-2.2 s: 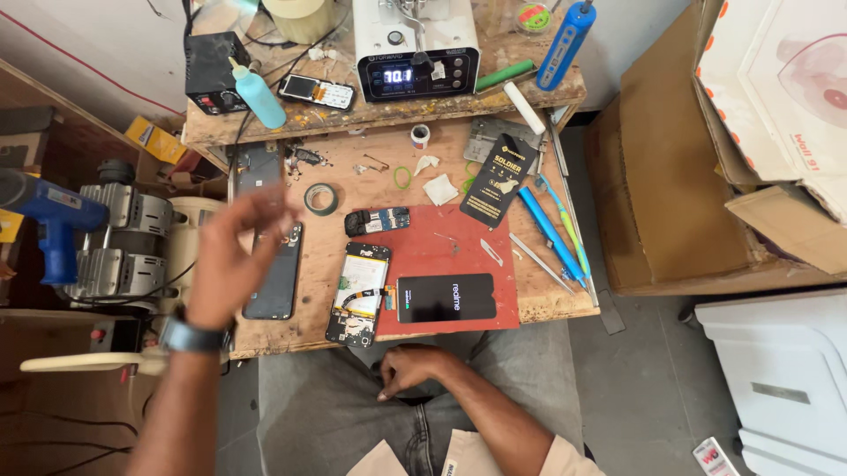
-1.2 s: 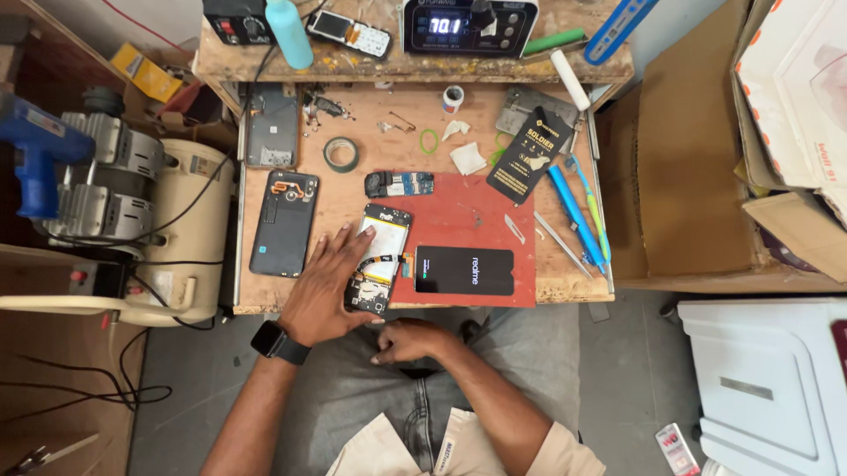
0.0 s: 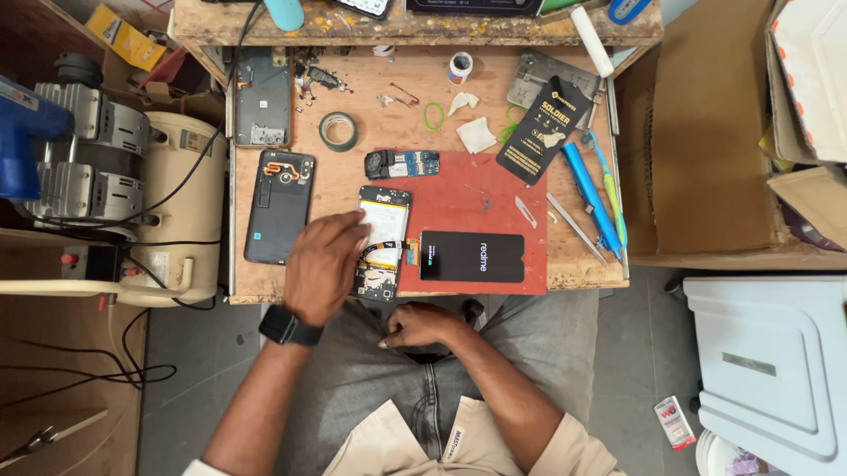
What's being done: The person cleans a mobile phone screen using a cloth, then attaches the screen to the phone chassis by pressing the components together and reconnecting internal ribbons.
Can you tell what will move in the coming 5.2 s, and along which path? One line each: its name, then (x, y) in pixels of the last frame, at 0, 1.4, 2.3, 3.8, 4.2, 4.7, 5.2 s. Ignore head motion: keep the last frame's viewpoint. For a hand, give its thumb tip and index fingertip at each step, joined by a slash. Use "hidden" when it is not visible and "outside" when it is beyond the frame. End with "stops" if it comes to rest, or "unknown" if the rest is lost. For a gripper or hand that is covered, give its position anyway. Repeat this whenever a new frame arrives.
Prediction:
left hand: (364, 245)/(367, 226) (367, 234)/(371, 227) (409, 351)/(404, 345) (410, 344)/(402, 338) (367, 291)/(376, 277) (366, 293)/(376, 279) (366, 293)/(369, 288)
right hand: (382, 348)/(402, 340) (384, 350)/(403, 341) (400, 339)/(397, 332) (402, 331)/(404, 327) (391, 335)/(401, 331) stops

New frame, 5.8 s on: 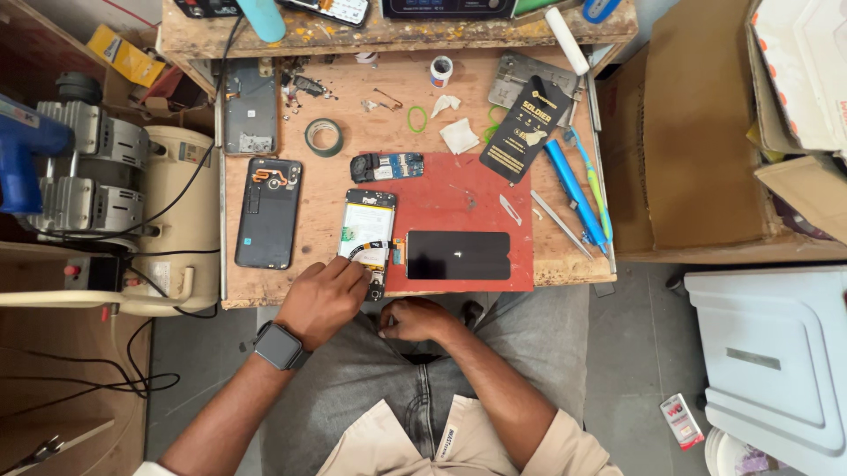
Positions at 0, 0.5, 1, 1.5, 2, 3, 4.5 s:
left hand: (354, 292)/(363, 277) (355, 290)/(362, 279) (353, 290)/(359, 283) (359, 284)/(358, 276) (369, 282)/(365, 277) (352, 286)/(353, 282) (348, 282)/(357, 275)

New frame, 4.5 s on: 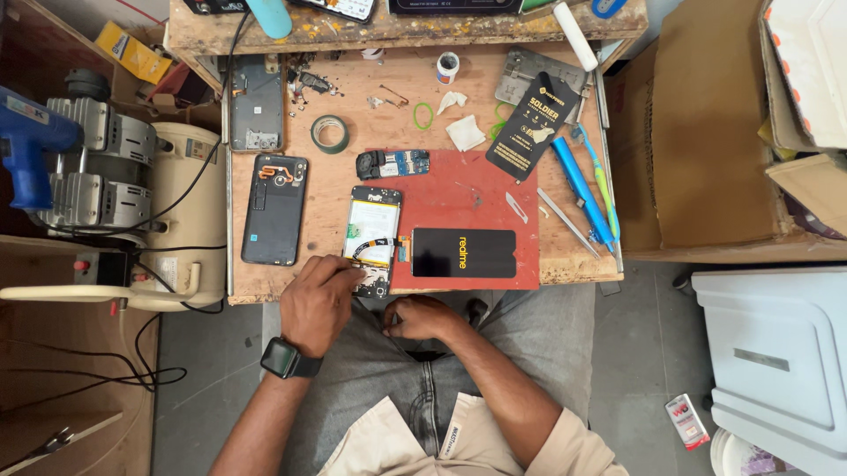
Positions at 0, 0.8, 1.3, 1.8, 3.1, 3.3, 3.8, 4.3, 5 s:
left hand: (350, 280)/(360, 273) (356, 288)/(361, 279) (358, 288)/(359, 280) (359, 289)/(361, 281) (357, 288)/(358, 281) (358, 288)/(360, 279) (359, 288)/(359, 280) (390, 184)/(385, 158) (395, 175)/(392, 153)

